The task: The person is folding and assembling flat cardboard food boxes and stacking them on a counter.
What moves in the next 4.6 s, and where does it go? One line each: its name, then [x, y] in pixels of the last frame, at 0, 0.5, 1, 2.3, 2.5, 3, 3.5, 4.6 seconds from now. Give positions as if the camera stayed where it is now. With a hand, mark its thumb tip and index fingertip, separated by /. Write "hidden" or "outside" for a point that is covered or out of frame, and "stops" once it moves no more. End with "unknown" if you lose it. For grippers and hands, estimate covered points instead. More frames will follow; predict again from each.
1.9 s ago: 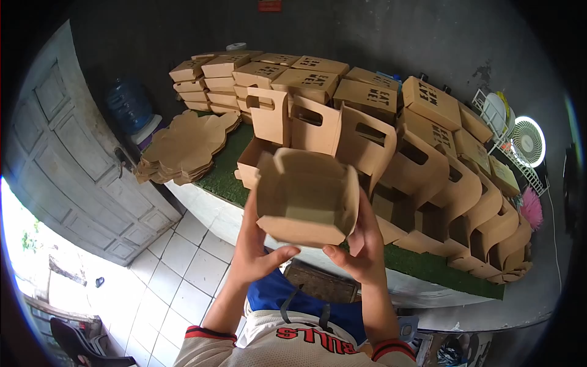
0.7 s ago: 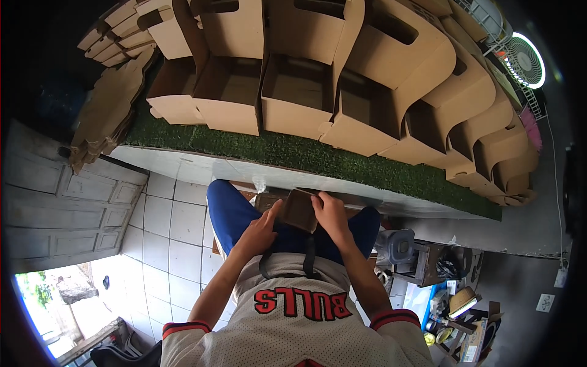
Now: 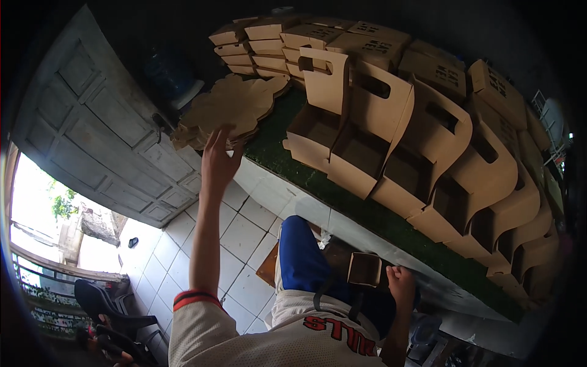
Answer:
brown cardboard food box blank: [229, 104] [232, 104] [230, 101] [229, 205] [226, 201] [224, 212] [240, 219] [260, 214]
left hand: [238, 141]/[234, 129] [253, 135]/[249, 135] [242, 114]/[242, 111] [141, 193]/[196, 155] [145, 236]/[198, 164] [234, 283]/[219, 247] [263, 280]/[248, 234] [273, 264]/[263, 214]
right hand: [389, 268]/[393, 272] [394, 271]/[396, 272] [395, 273]/[397, 272] [257, 202]/[250, 178] [256, 204]/[248, 186] [244, 270]/[244, 252] [258, 235]/[247, 178] [288, 248]/[273, 218]

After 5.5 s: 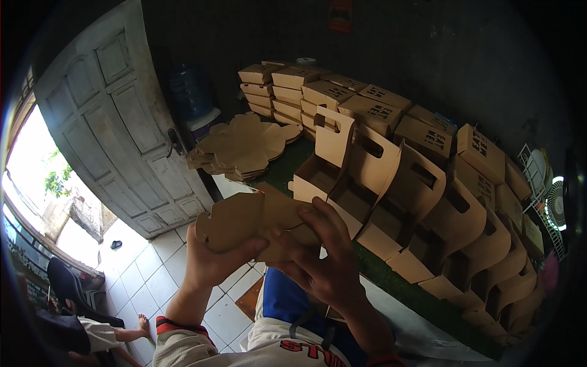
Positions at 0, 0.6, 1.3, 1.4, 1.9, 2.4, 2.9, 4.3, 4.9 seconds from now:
brown cardboard food box blank: [261, 223] [259, 218] [282, 219] [281, 211] [286, 205] [294, 198] [278, 198] [267, 248] [314, 234]
left hand: [263, 242]/[250, 206] [251, 229]/[248, 201] [264, 227]/[258, 194] [264, 228]/[259, 196] [275, 231]/[269, 198] [284, 234]/[276, 202] [283, 264]/[278, 225] [301, 255]/[292, 224] [296, 241]/[297, 212]
right hand: [275, 262]/[273, 230] [268, 263]/[268, 230] [281, 267]/[295, 237] [285, 265]/[300, 237] [287, 250]/[304, 223] [299, 237]/[318, 220] [311, 239]/[326, 221] [302, 276]/[330, 218] [330, 256]/[377, 221]

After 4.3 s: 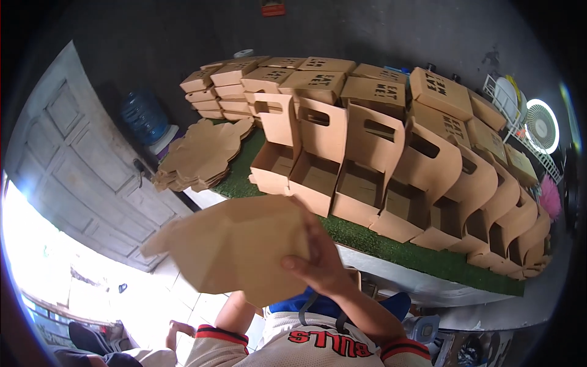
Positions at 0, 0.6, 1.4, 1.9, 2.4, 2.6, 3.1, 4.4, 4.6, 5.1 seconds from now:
brown cardboard food box blank: [240, 248] [279, 222] [273, 230] [281, 222] [286, 219] [289, 220] [279, 234] [290, 228] [291, 228] [296, 227]
left hand: [279, 245]/[261, 217] [261, 234]/[256, 205] [271, 282]/[258, 214] [295, 271]/[276, 212] [301, 268]/[276, 220] [300, 260]/[276, 219] [290, 258]/[279, 218] [297, 255]/[287, 209] [299, 253]/[292, 211] [299, 240]/[293, 209]
right hand: [277, 267]/[292, 201] [303, 239]/[343, 191] [297, 261]/[307, 251] [303, 245]/[306, 245] [310, 237]/[311, 227] [312, 228]/[326, 188] [308, 240]/[299, 215] [316, 263]/[310, 237] [315, 267]/[311, 240] [314, 266]/[319, 245]

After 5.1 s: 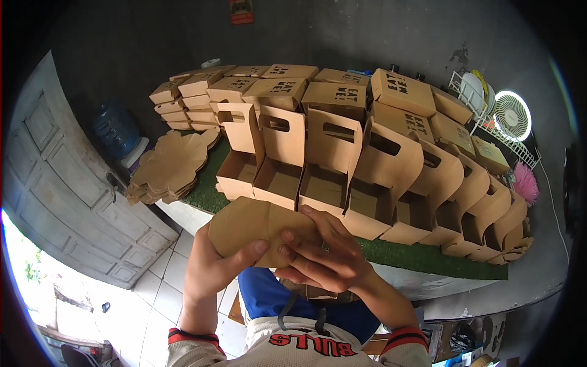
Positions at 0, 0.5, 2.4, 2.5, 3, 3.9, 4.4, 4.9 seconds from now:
brown cardboard food box: [320, 293] [320, 293] [307, 285] [305, 286] [308, 285] [318, 288] stops
brown cardboard food box blank: [260, 231] [329, 192] [332, 284] [330, 284] [325, 284] [319, 286] stops
left hand: [262, 243]/[256, 214] [279, 275]/[236, 186] [304, 309]/[304, 303] [307, 308]/[302, 303] [311, 299]/[306, 279] [306, 283]/[302, 273] [306, 280]/[303, 279] [174, 197]/[174, 189]
right hand: [282, 268]/[283, 247] [381, 209]/[354, 188] [325, 305]/[352, 275] [323, 307]/[349, 278] [323, 311]/[343, 290] [330, 294]/[338, 288] [329, 290]/[334, 290] [353, 292]/[356, 291]

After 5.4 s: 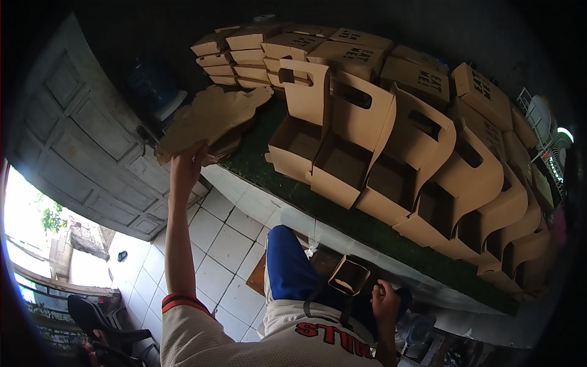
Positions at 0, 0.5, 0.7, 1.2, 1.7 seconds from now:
brown cardboard food box blank: [211, 119] [193, 125] [291, 159] [327, 176] [319, 200]
left hand: [201, 149]/[204, 141] [107, 179]/[95, 157] [167, 212]/[145, 120] [213, 151]/[268, 98] [163, 254]/[218, 154]
right hand: [377, 287]/[379, 282] [325, 273]/[333, 248] [262, 298]/[281, 214] [331, 271]/[331, 234] [409, 182]/[407, 144]

